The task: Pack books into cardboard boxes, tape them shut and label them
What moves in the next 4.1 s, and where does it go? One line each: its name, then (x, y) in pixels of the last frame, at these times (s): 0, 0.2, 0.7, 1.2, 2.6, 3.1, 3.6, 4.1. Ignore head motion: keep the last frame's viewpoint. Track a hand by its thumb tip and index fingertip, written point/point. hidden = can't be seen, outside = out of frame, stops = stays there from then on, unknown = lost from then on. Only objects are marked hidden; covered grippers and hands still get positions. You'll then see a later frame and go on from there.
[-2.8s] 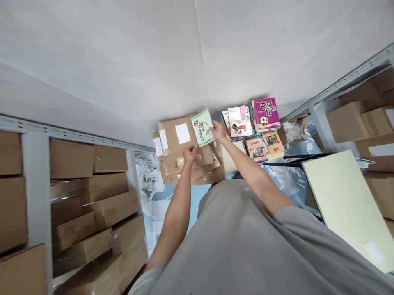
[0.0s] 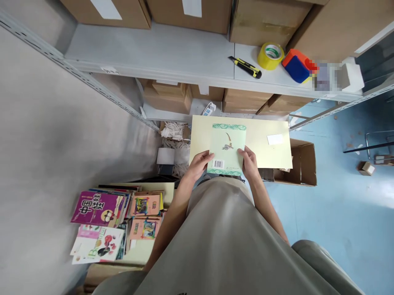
light green book: (227, 150) (224, 145) (238, 132) (250, 136) (249, 137) (239, 139) (213, 132) (209, 131)
left hand: (216, 155)/(217, 156) (218, 149)/(217, 148) (246, 150)/(242, 138) (242, 136)/(236, 140) (245, 143)/(236, 138) (228, 135)/(228, 144) (205, 141)/(205, 136) (191, 149)/(193, 144)
right hand: (237, 148)/(233, 147) (235, 145)/(236, 140) (244, 134)/(240, 142) (262, 132)/(250, 138) (258, 128)/(250, 136) (244, 132)/(241, 143) (213, 132)/(213, 131) (204, 133)/(205, 129)

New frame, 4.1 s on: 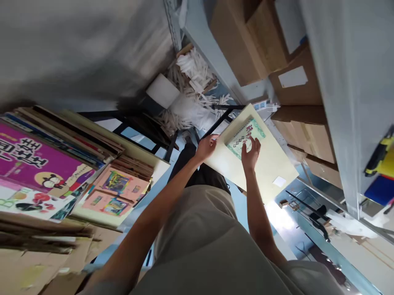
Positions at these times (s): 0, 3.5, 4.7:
white foam wrap sheet: hidden (200, 166) (271, 189)
left hand: (214, 142)/(219, 137) (193, 164)/(165, 147) (255, 183)/(254, 175)
right hand: (243, 143)/(247, 135) (217, 159)/(214, 138) (286, 180)/(285, 182)

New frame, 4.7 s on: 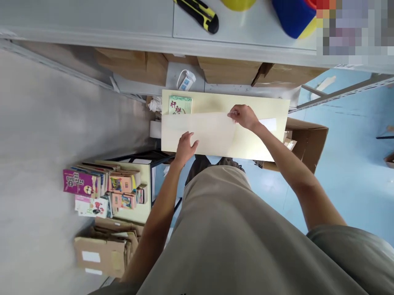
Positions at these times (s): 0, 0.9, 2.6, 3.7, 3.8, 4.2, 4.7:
light green book: (180, 109) (180, 109) (180, 113) (220, 134) stops
left hand: (199, 140)/(196, 135) (178, 136)/(176, 128) (184, 114)/(178, 110) (216, 127)/(212, 128) (216, 128)/(212, 129) (217, 127)/(214, 127) (217, 128)/(213, 126)
right hand: (228, 116)/(230, 118) (228, 124)/(230, 121) (184, 131)/(186, 131) (232, 130)/(226, 137) (226, 136)/(225, 137) (234, 138)/(232, 138) (240, 140)/(240, 142)

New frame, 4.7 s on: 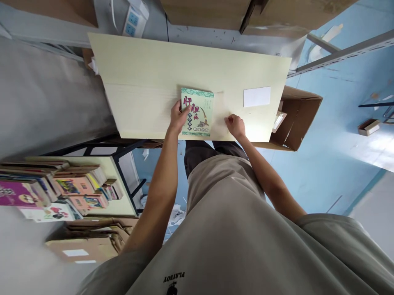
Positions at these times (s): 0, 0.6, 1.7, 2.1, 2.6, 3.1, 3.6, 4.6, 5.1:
light green book: (196, 112) (197, 113) (197, 110) (194, 111) (176, 115) (162, 111) (160, 114) stops
white foam wrap sheet: (172, 111) (171, 111) (197, 115) (196, 113) (182, 119) (162, 111) (156, 114) stops
left hand: (193, 104)/(189, 101) (192, 103)/(186, 102) (200, 122)/(190, 111) (214, 123)/(210, 114) (191, 135)/(188, 118) (155, 127)/(160, 132) (150, 126)/(152, 129) unknown
right hand: (226, 119)/(225, 122) (216, 118)/(217, 122) (200, 97)/(208, 105) (198, 94)/(208, 105) (187, 118)/(180, 104) (159, 100)/(154, 85) (148, 96)/(145, 86) unknown

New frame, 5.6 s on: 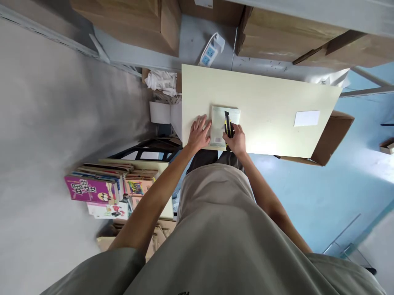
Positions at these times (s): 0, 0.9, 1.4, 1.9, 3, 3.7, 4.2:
yellow and black utility knife: (228, 125) (211, 117) (209, 118) (207, 126) (207, 151) (299, 67) outside
left hand: (209, 137)/(211, 121) (205, 127)/(207, 108) (205, 126)/(208, 109) (206, 126)/(209, 109) (210, 123)/(210, 107) (259, 77)/(281, 26) (268, 69)/(292, 33)
right hand: (225, 132)/(226, 125) (208, 122)/(213, 108) (207, 123)/(210, 112) (203, 131)/(206, 116) (205, 159)/(209, 145) (279, 85)/(305, 64) outside

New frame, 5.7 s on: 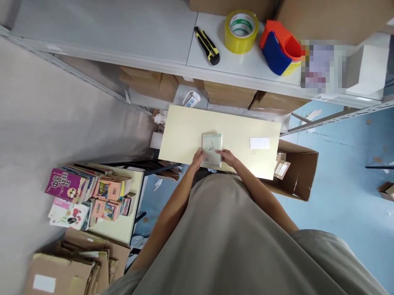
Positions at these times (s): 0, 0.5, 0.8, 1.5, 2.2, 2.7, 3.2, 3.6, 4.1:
light green book: (212, 150) (215, 147) (228, 143) (227, 136) (220, 142) (215, 140) (201, 140) (177, 132) (174, 122)
white foam wrap sheet: (212, 150) (215, 147) (226, 143) (229, 135) (224, 142) (216, 140) (201, 140) (176, 133) (174, 122)
left hand: (208, 152)/(207, 149) (199, 149)/(201, 145) (218, 146)/(218, 145) (229, 152)/(232, 141) (206, 142)/(208, 143) (222, 150)/(213, 136) (203, 146)/(201, 143) (171, 134)/(173, 134) unknown
right hand: (213, 151)/(218, 153) (219, 151)/(216, 146) (234, 146)/(229, 139) (229, 136)/(228, 142) (231, 141)/(225, 140) (214, 139)/(217, 144) (202, 141)/(205, 135) (183, 135)/(189, 135) (182, 125)/(187, 125)

